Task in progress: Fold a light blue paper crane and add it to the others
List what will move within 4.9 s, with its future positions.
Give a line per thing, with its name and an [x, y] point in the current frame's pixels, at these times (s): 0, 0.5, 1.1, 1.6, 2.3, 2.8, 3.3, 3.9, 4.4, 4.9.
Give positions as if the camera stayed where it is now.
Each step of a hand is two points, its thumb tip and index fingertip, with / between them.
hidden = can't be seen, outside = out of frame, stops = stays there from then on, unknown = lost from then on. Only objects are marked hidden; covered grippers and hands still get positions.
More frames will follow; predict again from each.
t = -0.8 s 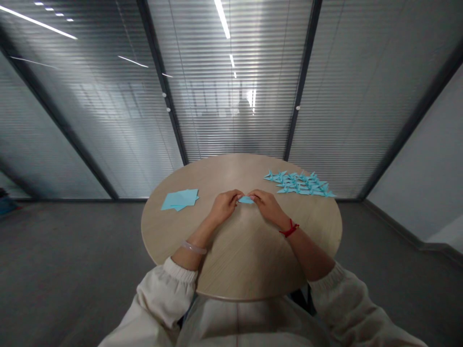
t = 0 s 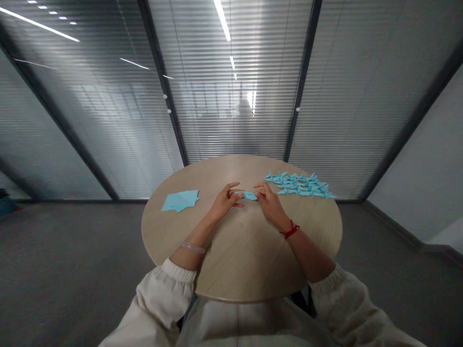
left hand: [243, 195]/[240, 184] [242, 197]/[239, 186] [246, 201]/[243, 191] [247, 204]/[246, 192] [246, 198]/[243, 192] [246, 199]/[243, 192] [244, 196]/[243, 194] stops
right hand: [256, 193]/[253, 188] [251, 196]/[243, 194] [249, 197]/[248, 199] [249, 199]/[247, 200] [247, 200]/[245, 199] [250, 196]/[246, 196] [251, 195]/[246, 197] [247, 198]/[246, 200] stops

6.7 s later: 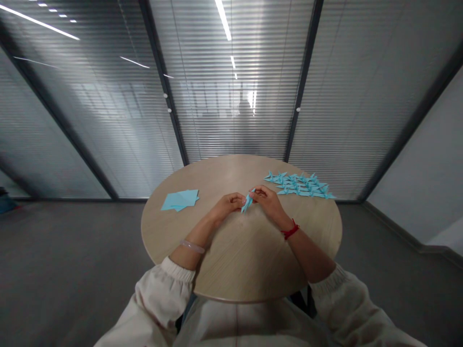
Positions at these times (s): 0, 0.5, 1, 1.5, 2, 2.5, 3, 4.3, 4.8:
right hand: [250, 194]/[250, 192] [249, 198]/[247, 196] [249, 197]/[250, 196] [246, 200]/[248, 199] [248, 200]/[250, 199] [247, 200]/[252, 194] [245, 198]/[246, 199] [244, 201]/[247, 198] [241, 208]/[242, 206]

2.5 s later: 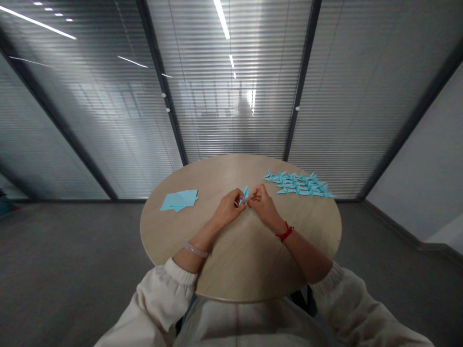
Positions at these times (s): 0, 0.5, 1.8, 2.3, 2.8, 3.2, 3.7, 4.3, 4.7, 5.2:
light blue folded origami paper: [245, 196] [244, 195] [244, 197] [243, 197] [242, 205] [240, 205] [236, 202] [235, 202] [244, 194] [246, 202]
left hand: [245, 203]/[242, 202] [245, 204]/[244, 201] [247, 198]/[244, 198] [250, 202]/[246, 198] [243, 193]/[241, 205] [239, 190]/[237, 206] [234, 186]/[236, 196] [229, 184]/[232, 193] [238, 190]/[234, 194] [253, 206]/[252, 212]
right hand: [247, 200]/[252, 194] [245, 199]/[246, 200] [244, 201]/[247, 199] [241, 208]/[242, 206] [239, 211]/[238, 215] [238, 212]/[238, 218] [239, 215]/[237, 220] [239, 215]/[237, 220] [252, 193]/[250, 195] [249, 196]/[249, 200]

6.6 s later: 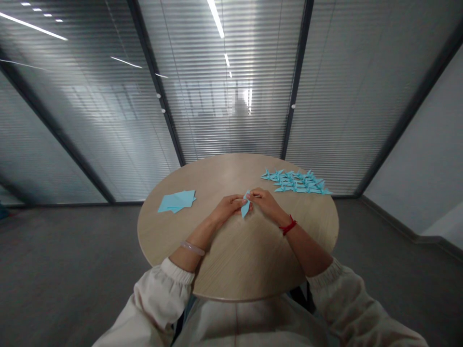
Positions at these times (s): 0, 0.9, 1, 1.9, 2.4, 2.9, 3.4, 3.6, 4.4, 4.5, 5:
left hand: [248, 202]/[251, 206] [243, 200]/[241, 202] [243, 200]/[241, 202] [243, 200]/[238, 199] [242, 194]/[241, 198] [244, 196]/[239, 191] [240, 193]/[238, 195] [240, 192]/[238, 195] [243, 198]/[235, 184] stops
right hand: [246, 195]/[248, 203] [241, 205]/[240, 205] [241, 204]/[241, 205] [243, 199]/[245, 199] [245, 197]/[246, 196] [245, 196]/[247, 193] [242, 201]/[243, 193] [242, 201]/[243, 193] [242, 202]/[246, 196] stops

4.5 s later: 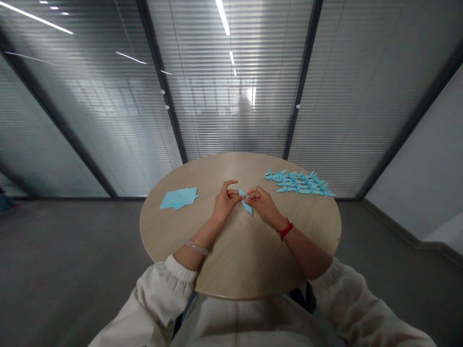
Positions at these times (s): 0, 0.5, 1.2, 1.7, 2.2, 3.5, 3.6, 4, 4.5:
light blue folded origami paper: [245, 201] [245, 202] [246, 206] [246, 207] [245, 205] [245, 196] [245, 196] [242, 195] [240, 194]
left hand: [244, 197]/[238, 184] [243, 196]/[236, 184] [247, 196]/[240, 189] [247, 196]/[243, 194] [243, 192]/[241, 194] [246, 194]/[249, 192] [246, 193]/[248, 191] [243, 190]/[246, 192] [239, 186]/[242, 192]
right hand: [244, 201]/[248, 196] [243, 201]/[246, 198] [242, 204]/[242, 211] [242, 204]/[239, 210] [240, 204]/[240, 212] [243, 197]/[241, 202] [242, 198]/[241, 202] [242, 198]/[242, 205] [243, 201]/[243, 206]

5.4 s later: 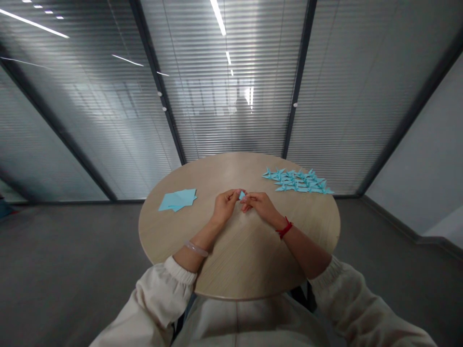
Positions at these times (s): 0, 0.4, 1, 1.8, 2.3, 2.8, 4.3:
right hand: [241, 198]/[242, 205] [241, 199]/[240, 205] [240, 200]/[241, 208] [247, 195]/[246, 202] [247, 195]/[247, 203] [247, 194]/[245, 202] [246, 194]/[247, 187]

